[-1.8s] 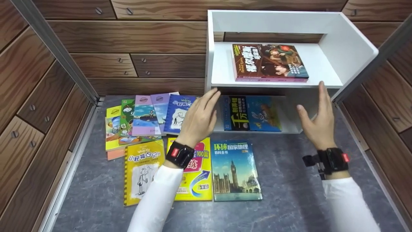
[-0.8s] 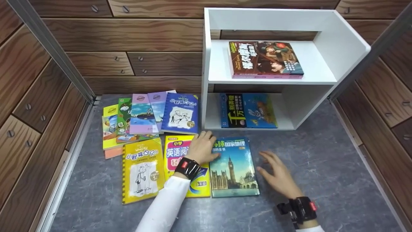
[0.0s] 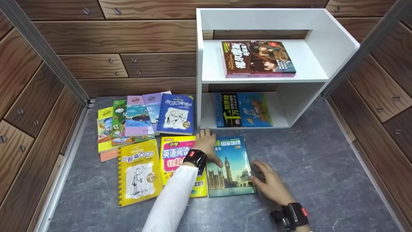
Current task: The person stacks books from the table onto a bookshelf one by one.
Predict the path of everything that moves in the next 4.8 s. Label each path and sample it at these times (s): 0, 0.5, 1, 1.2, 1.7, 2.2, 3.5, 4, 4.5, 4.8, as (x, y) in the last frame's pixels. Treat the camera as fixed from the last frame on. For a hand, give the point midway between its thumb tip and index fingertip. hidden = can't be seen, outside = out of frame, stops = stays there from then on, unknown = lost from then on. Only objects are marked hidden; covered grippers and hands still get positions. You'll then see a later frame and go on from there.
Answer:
teal book with Big Ben cover: (230, 166) (229, 164) (232, 157) (237, 152) (247, 147) (249, 146) (246, 128) (246, 122) (244, 118) (243, 117)
left hand: (224, 153) (227, 144) (223, 140) (223, 139) (224, 141) (227, 143) (230, 133) (231, 132) (230, 128) (229, 128)
right hand: (255, 170) (262, 166) (275, 158) (280, 157) (280, 154) (281, 149) (270, 141) (268, 133) (265, 128) (264, 128)

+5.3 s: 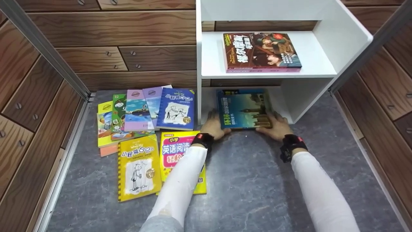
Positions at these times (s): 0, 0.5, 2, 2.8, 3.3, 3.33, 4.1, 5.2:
left hand: (229, 122) (227, 120) (227, 120) (224, 120) (220, 123) (220, 123) (179, 122) (174, 122)
right hand: (266, 122) (268, 120) (266, 118) (269, 117) (277, 118) (277, 118) (272, 139) (267, 151)

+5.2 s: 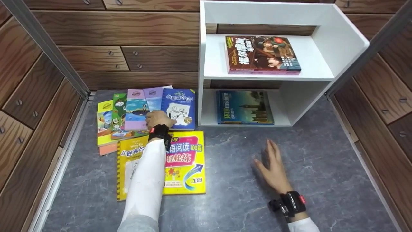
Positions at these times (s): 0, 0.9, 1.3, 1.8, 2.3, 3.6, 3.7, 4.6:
blue Wimpy Kid book: (178, 109) (178, 109) (178, 109) (180, 106) (180, 103) (200, 123) (209, 127) (231, 144)
left hand: (173, 122) (173, 120) (173, 121) (174, 122) (177, 110) (195, 141) (203, 143) (213, 143)
right hand: (266, 152) (266, 154) (265, 155) (266, 156) (267, 155) (256, 149) (254, 148) (261, 147)

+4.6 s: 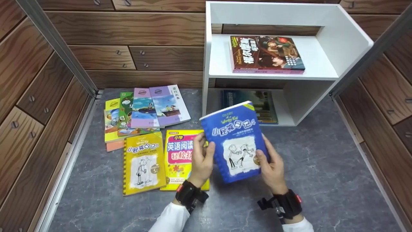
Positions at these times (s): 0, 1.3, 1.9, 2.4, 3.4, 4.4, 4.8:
blue Wimpy Kid book: (235, 142) (239, 143) (242, 134) (257, 117) (272, 69) (267, 55) (267, 53)
left hand: (217, 140) (214, 133) (219, 129) (234, 120) (253, 80) (247, 70) (246, 67)
right hand: (265, 145) (281, 144) (269, 151) (284, 136) (298, 86) (292, 70) (292, 66)

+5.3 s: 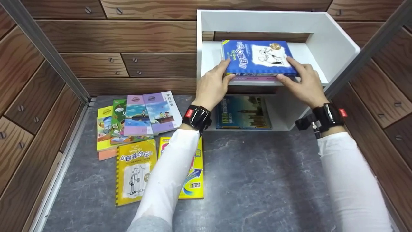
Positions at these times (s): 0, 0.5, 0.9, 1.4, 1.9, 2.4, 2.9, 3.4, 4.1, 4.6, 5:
yellow and pink English workbook: (192, 169) (192, 169) (192, 169) (192, 169) (192, 169) (192, 169) (192, 169) (192, 169) (182, 170) (180, 174) (186, 180)
left hand: (238, 71) (237, 71) (237, 71) (237, 70) (233, 77) (225, 99) (203, 132) (200, 144) (200, 143) (200, 143) (203, 140)
right hand: (286, 71) (287, 71) (287, 71) (289, 70) (296, 83) (289, 104) (267, 134) (250, 156) (238, 174) (239, 175) (241, 172)

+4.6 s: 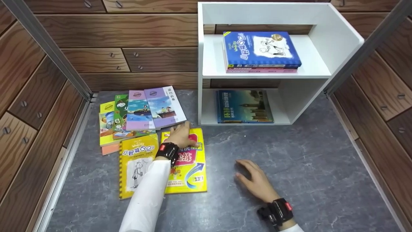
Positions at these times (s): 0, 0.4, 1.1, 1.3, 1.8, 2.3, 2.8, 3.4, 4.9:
yellow and pink English workbook: (184, 160) (192, 163) (220, 146) (223, 143) (224, 143) (236, 137) (237, 133) (242, 118) (242, 104)
left hand: (202, 137) (205, 134) (209, 129) (209, 129) (211, 133) (214, 137) (215, 137) (228, 128) (233, 119)
right hand: (241, 168) (243, 165) (264, 150) (262, 150) (266, 144) (276, 141) (271, 141) (268, 134) (266, 119)

